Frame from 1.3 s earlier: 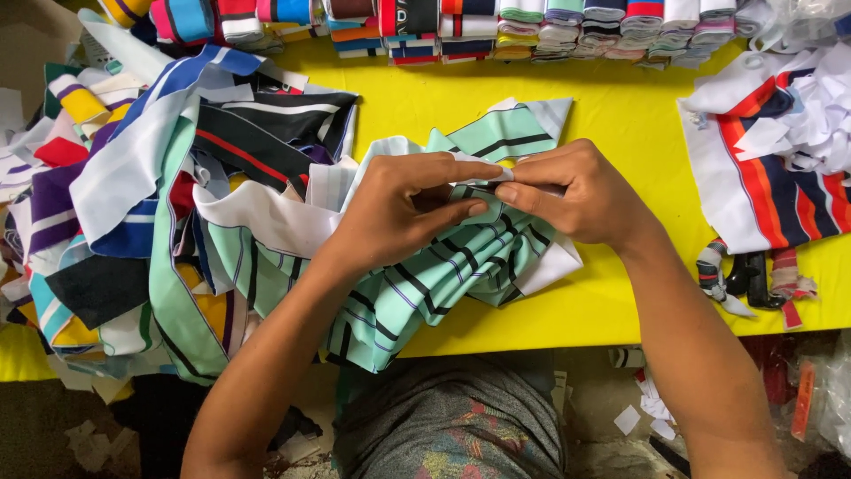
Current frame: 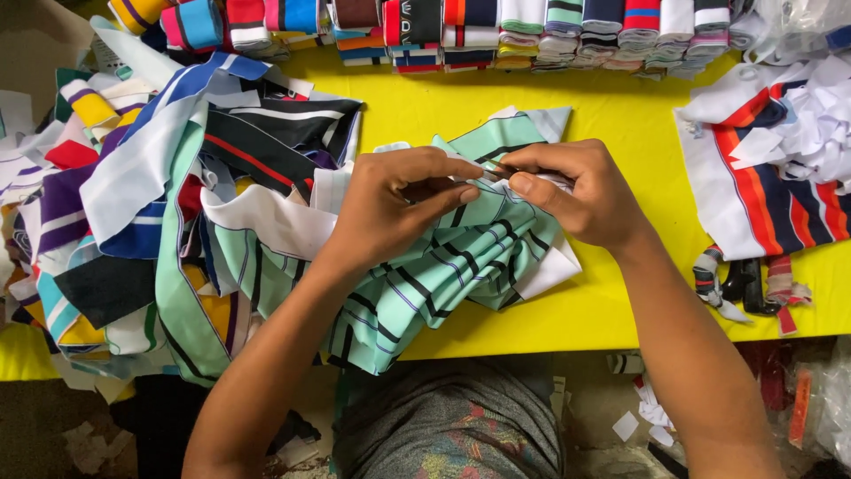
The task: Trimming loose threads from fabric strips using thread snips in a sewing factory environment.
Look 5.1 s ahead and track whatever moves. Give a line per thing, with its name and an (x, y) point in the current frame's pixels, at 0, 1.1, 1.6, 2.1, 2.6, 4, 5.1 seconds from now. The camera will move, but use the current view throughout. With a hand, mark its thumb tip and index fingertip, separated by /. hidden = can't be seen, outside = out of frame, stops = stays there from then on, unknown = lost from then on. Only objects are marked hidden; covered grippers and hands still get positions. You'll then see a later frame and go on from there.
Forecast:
small thread snips: (524, 176) (524, 180) (521, 186) (520, 188) (518, 188) (519, 193) (518, 195)
right hand: (517, 176)/(497, 171) (517, 184)/(495, 178) (514, 190)/(495, 185) (510, 192)/(491, 189) (510, 192)/(493, 191) (505, 196)/(489, 199) (503, 199)/(492, 206)

